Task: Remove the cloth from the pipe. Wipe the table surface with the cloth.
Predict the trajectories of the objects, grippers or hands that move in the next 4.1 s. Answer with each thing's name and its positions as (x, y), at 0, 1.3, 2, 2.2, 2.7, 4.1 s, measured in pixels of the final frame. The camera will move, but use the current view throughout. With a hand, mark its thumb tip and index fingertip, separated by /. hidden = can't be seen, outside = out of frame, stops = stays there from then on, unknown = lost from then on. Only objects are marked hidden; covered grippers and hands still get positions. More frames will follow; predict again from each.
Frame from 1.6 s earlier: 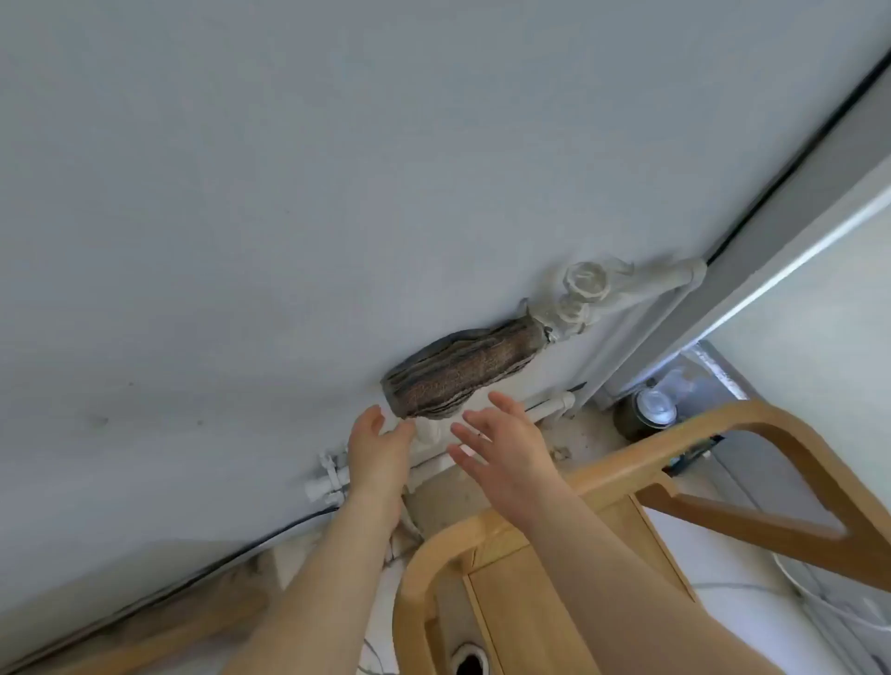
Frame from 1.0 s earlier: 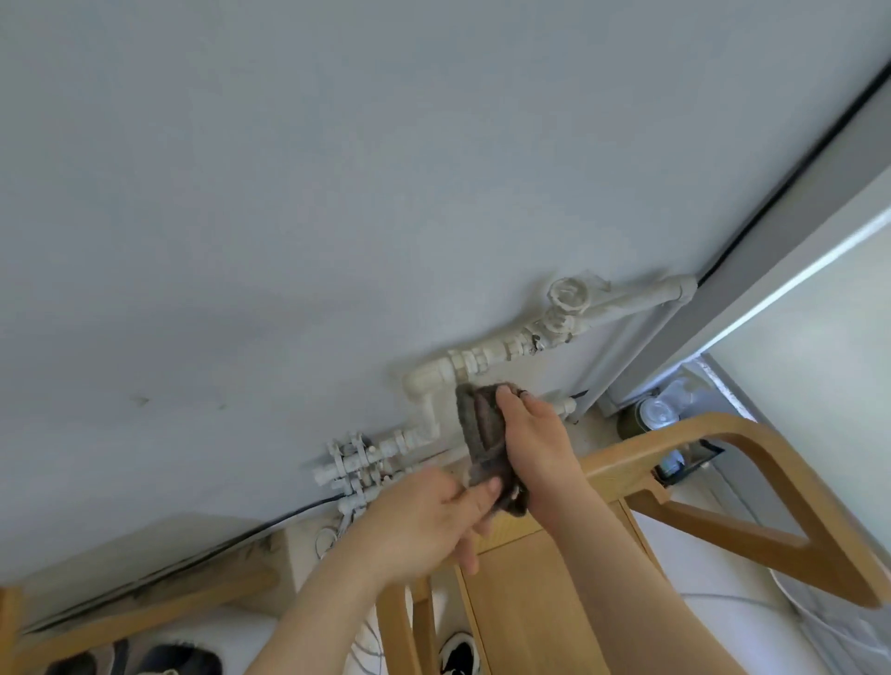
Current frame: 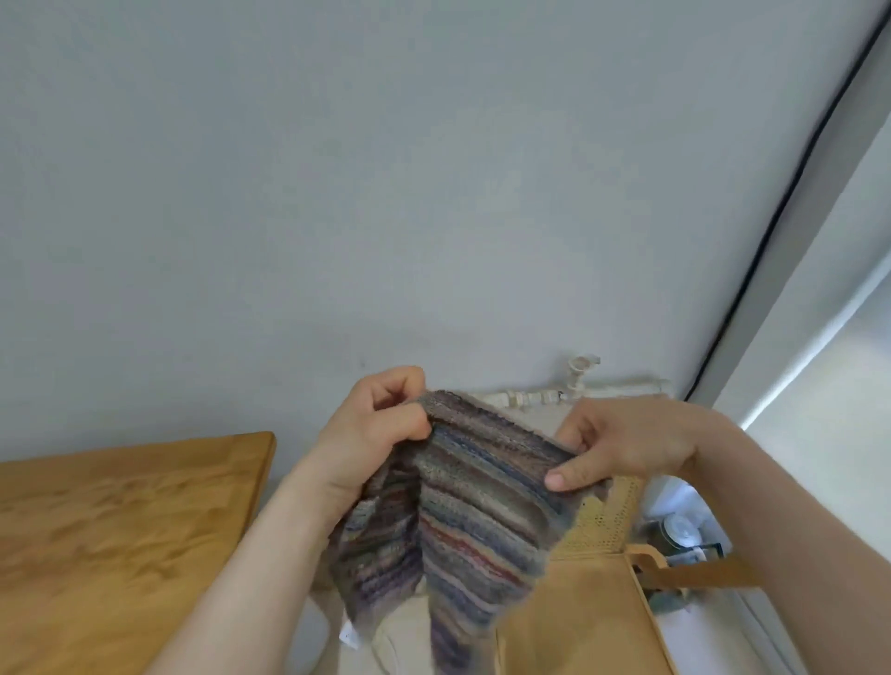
striped gray cloth: (457, 512) outside outside outside outside outside
left hand: (432, 434)/(398, 419) outside outside outside outside outside
right hand: (540, 483)/(561, 490) (126, 665)/(133, 667) outside outside outside outside

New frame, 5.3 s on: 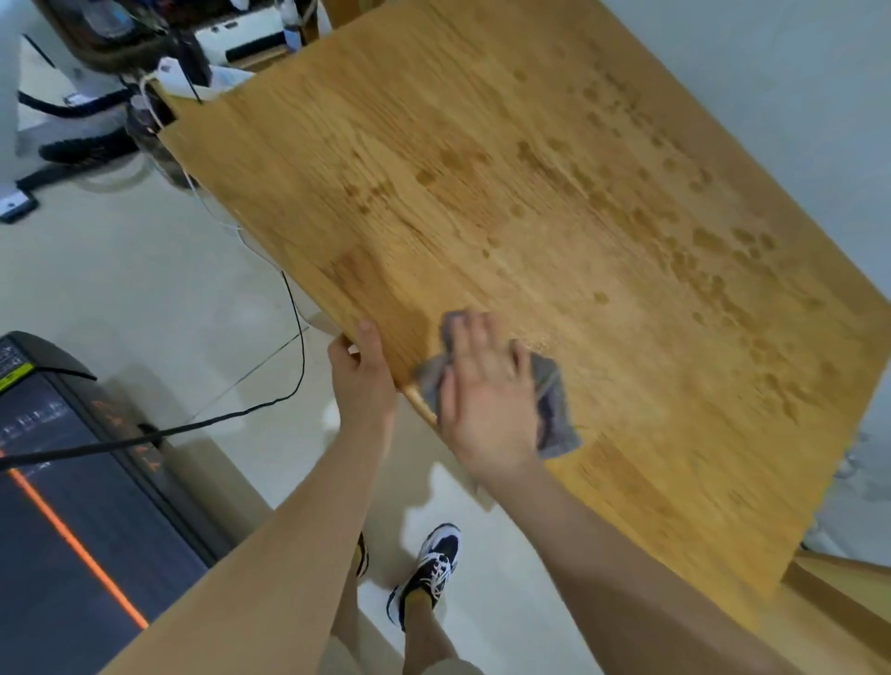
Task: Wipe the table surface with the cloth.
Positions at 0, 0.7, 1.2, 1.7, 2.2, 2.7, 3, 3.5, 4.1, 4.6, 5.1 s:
striped gray cloth: (498, 390) (527, 327) (523, 276) (503, 262) (510, 254) (496, 244) (355, 219) (293, 182) (304, 158) (305, 154) (481, 331)
left hand: (368, 316)/(367, 326) (311, 257)/(310, 260) (286, 221)/(266, 239) (280, 225)/(258, 241) (278, 226)/(262, 242) (281, 226)/(265, 239) (271, 204)/(255, 192) (170, 127)/(199, 133) (172, 120)/(195, 140) (168, 103)/(190, 127) (167, 91)/(184, 123)
right hand: (455, 369)/(464, 322) (490, 305)/(493, 267) (497, 238)/(513, 215) (466, 244)/(470, 212) (469, 242)/(467, 205) (457, 236)/(443, 205) (305, 213)/(294, 191) (246, 187)/(240, 154) (258, 164)/(246, 135) (258, 144)/(264, 108) (441, 310)/(457, 277)

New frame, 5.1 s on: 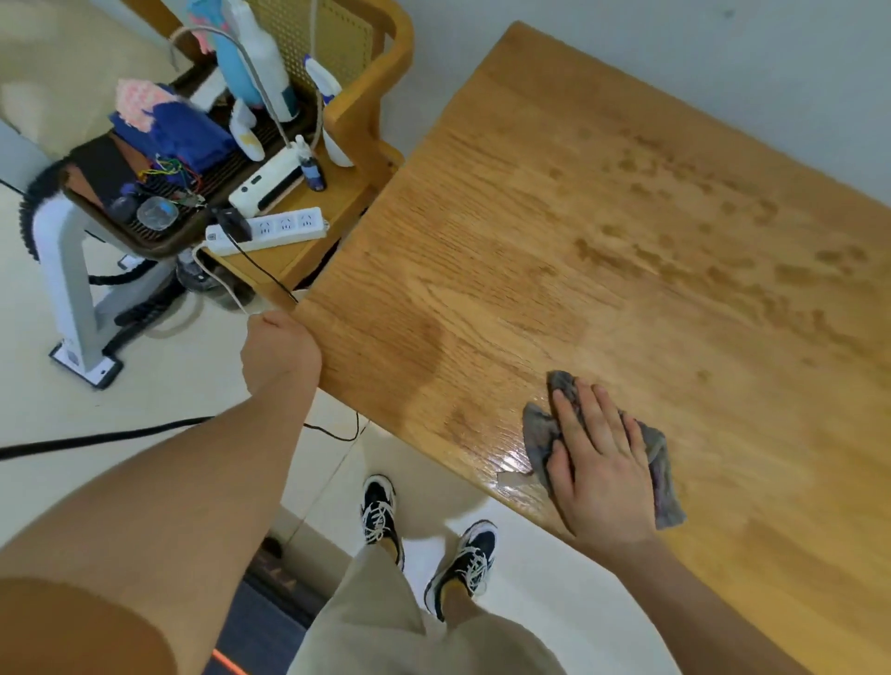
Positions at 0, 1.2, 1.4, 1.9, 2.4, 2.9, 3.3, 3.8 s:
striped gray cloth: (601, 454) (532, 282) (598, 339) (622, 292) (525, 266) (477, 251) (461, 201) (481, 186)
left hand: (259, 313)/(272, 324) (403, 179)/(392, 183) (404, 178)/(394, 189) (409, 177)/(396, 182) (408, 179)/(397, 184) (403, 184)/(399, 187) (441, 113)/(450, 142) (449, 108)/(445, 144)
right hand: (555, 441)/(556, 396) (507, 256)/(527, 230) (567, 320)/(578, 291) (593, 270)/(602, 246) (494, 256)/(490, 226) (446, 242)/(452, 211) (431, 184)/(451, 157) (455, 159)/(478, 139)

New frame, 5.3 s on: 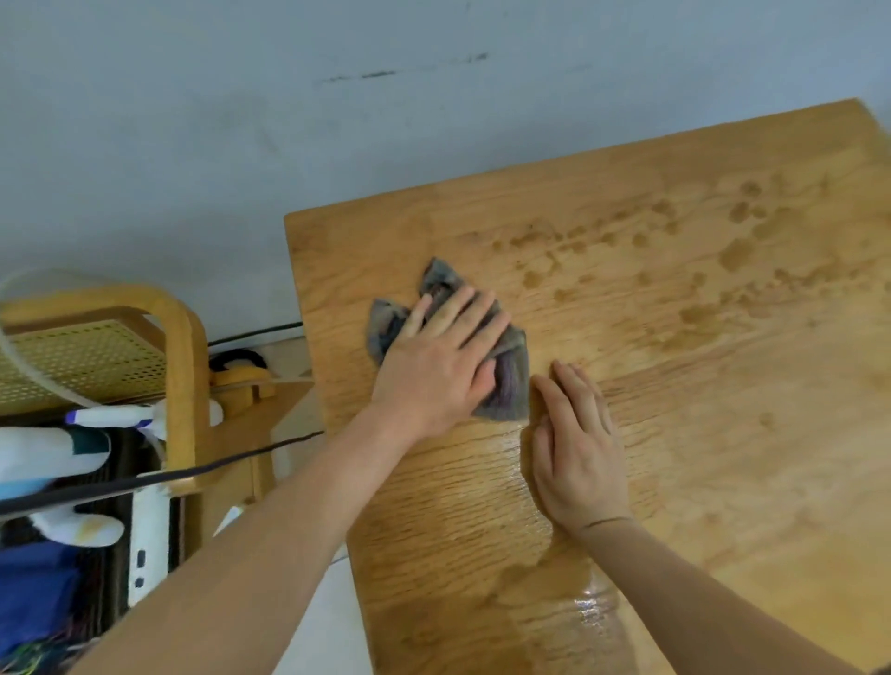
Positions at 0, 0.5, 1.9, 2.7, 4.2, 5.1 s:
striped gray cloth: (452, 348) (480, 334) (451, 256) (487, 289) (588, 428) (613, 363)
left hand: (492, 355)/(498, 307) (525, 363)/(528, 310) (416, 339)/(386, 296) (417, 339)/(386, 298) (412, 343)/(393, 300) (517, 373)/(488, 324)
right hand: (547, 413)/(542, 375) (545, 413)/(543, 376) (416, 256)/(414, 213) (467, 296)/(443, 268) (561, 424)/(552, 375) (587, 367)/(579, 321)

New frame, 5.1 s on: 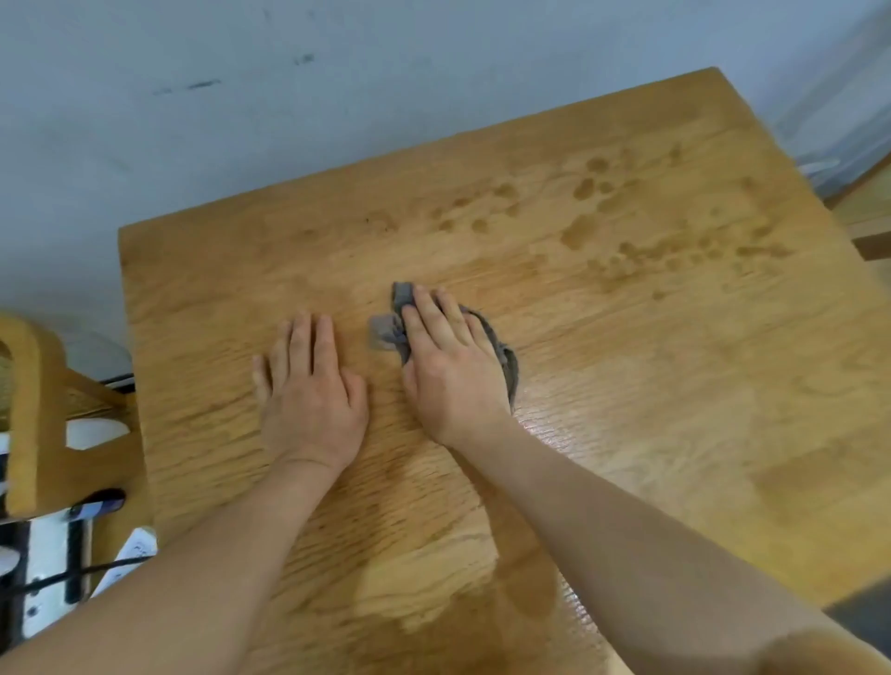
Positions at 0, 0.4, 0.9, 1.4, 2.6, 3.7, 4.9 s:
striped gray cloth: (448, 351) (500, 295) (463, 276) (479, 320) (410, 180) (515, 360) (506, 284)
left hand: (343, 367)/(320, 321) (346, 363)/(320, 319) (342, 356)/(319, 309) (346, 356)/(316, 307) (346, 361)/(322, 322) (342, 358)/(317, 316) (444, 329)/(411, 290)
right hand: (414, 356)/(416, 311) (457, 290)/(472, 254) (428, 270)/(439, 237) (446, 322)/(441, 289) (375, 180)/(372, 151) (510, 378)/(474, 356) (485, 297)/(463, 266)

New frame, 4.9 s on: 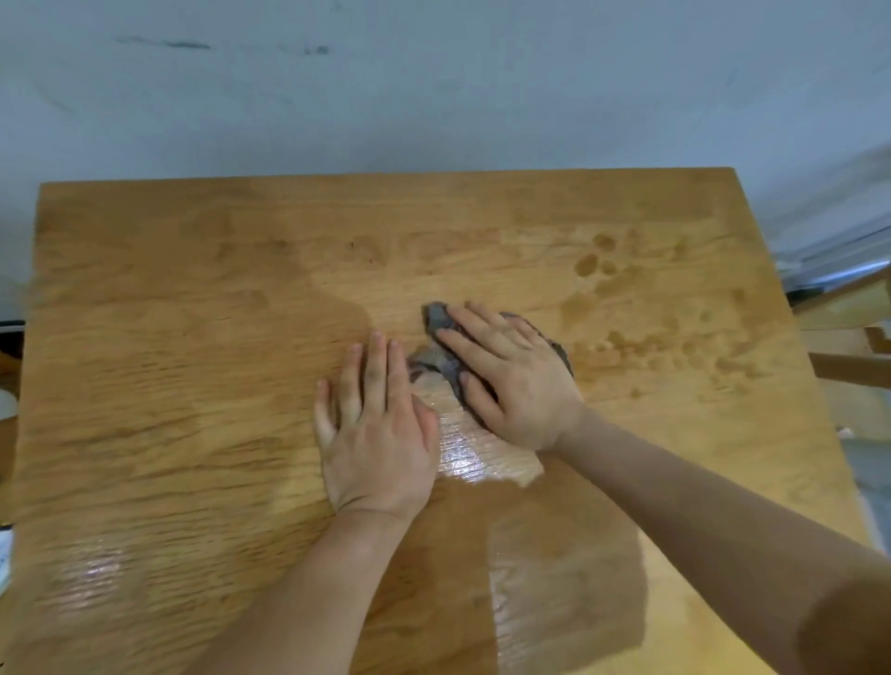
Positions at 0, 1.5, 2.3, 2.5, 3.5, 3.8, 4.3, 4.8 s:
striped gray cloth: (490, 362) (524, 521) (791, 539) (706, 565) (771, 488) (734, 496) (576, 437) (559, 308)
left hand: (413, 400)/(386, 344) (416, 409)/(391, 353) (597, 498)/(571, 434) (594, 498)/(572, 434) (595, 502)/(564, 438) (569, 492)/(569, 440) (484, 381)/(482, 319) (479, 381)/(480, 324)
right hand: (465, 371)/(448, 329) (488, 524)/(490, 469) (771, 517)/(781, 478) (682, 554)/(680, 505) (741, 473)/(753, 431) (705, 492)/(699, 442) (553, 441)/(542, 392) (531, 305)/(532, 264)

